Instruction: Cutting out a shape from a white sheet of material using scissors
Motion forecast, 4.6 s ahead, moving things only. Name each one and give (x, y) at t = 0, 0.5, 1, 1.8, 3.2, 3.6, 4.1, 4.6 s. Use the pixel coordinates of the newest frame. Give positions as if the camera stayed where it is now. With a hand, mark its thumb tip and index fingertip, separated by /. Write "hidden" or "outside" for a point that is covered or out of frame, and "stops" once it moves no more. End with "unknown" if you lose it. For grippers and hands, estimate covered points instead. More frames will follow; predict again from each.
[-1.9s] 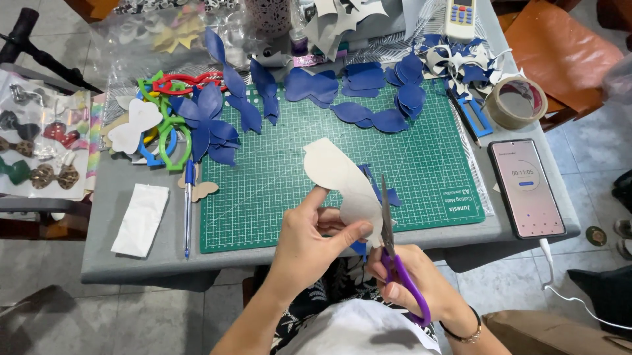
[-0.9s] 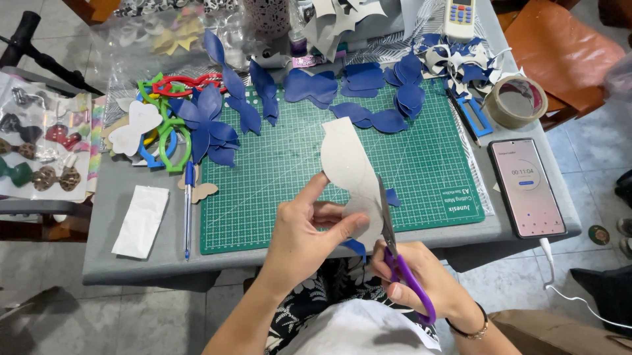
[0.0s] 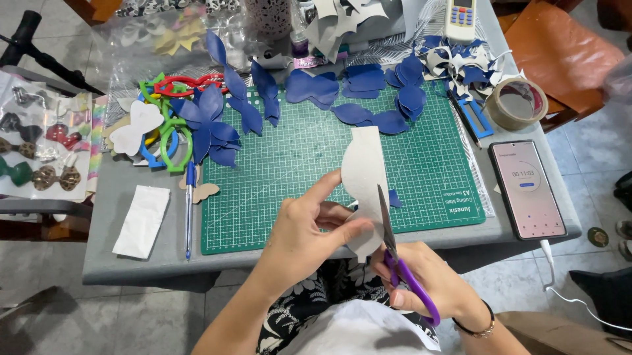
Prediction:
white sheet with blue backing: (366, 189) (370, 194) (373, 199) (371, 198) (370, 208) (370, 210) (379, 216) (379, 219)
left hand: (371, 229)/(363, 179) (368, 233)/(365, 175) (369, 236)/(371, 176) (366, 226)/(367, 177) (372, 224)/(374, 219) stops
right hand: (394, 298)/(396, 283) (398, 302)/(405, 283) (401, 298)/(405, 277) (396, 293)/(417, 275) (377, 291)/(386, 289) (372, 290)/(387, 292) (381, 289)/(369, 277) (385, 291)/(375, 283)

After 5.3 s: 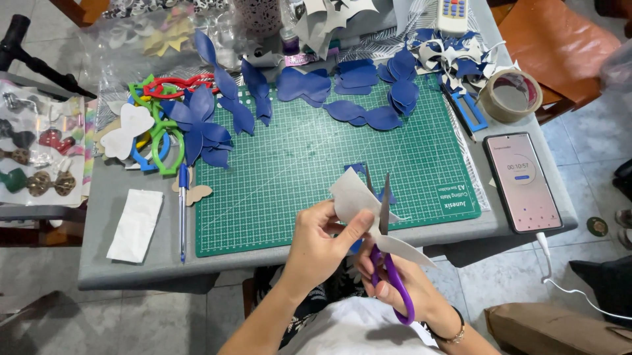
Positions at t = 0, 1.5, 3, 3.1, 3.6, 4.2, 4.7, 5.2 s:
purple-handled scissors: (381, 254) (385, 258) (390, 261) (390, 261) (397, 260) (382, 253) (382, 247) (387, 234)
white sheet with blue backing: (369, 217) (359, 222) (360, 242) (358, 244) (355, 244) (368, 242) (369, 234) (346, 224)
left hand: (370, 216)/(365, 223) (365, 221)/(355, 232) (366, 223)/(366, 230) (365, 224)/(366, 229) (366, 228)/(366, 233) (370, 214)/(370, 222) (371, 208)/(369, 218) (363, 200)/(360, 208)
right hand: (378, 284)/(371, 279) (375, 295)/(378, 283) (382, 295)/(389, 282) (383, 296)/(396, 284) (388, 298)/(403, 284) (366, 280)/(365, 293) (363, 269)/(366, 282) (376, 267)/(392, 257)

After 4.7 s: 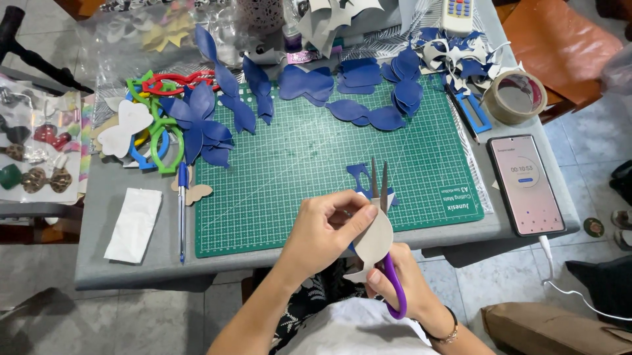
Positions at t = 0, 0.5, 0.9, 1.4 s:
purple-handled scissors: (386, 250) (391, 238) (398, 231) (442, 202)
white sheet with blue backing: (373, 239) (350, 227) (345, 218) (324, 124)
left hand: (375, 211)/(373, 221) (368, 203)/(364, 212) (363, 198)/(364, 197) (336, 112)/(332, 101)
right hand: (367, 274)/(369, 286) (381, 272)/(395, 261) (382, 264)/(407, 257) (428, 230)/(442, 202)

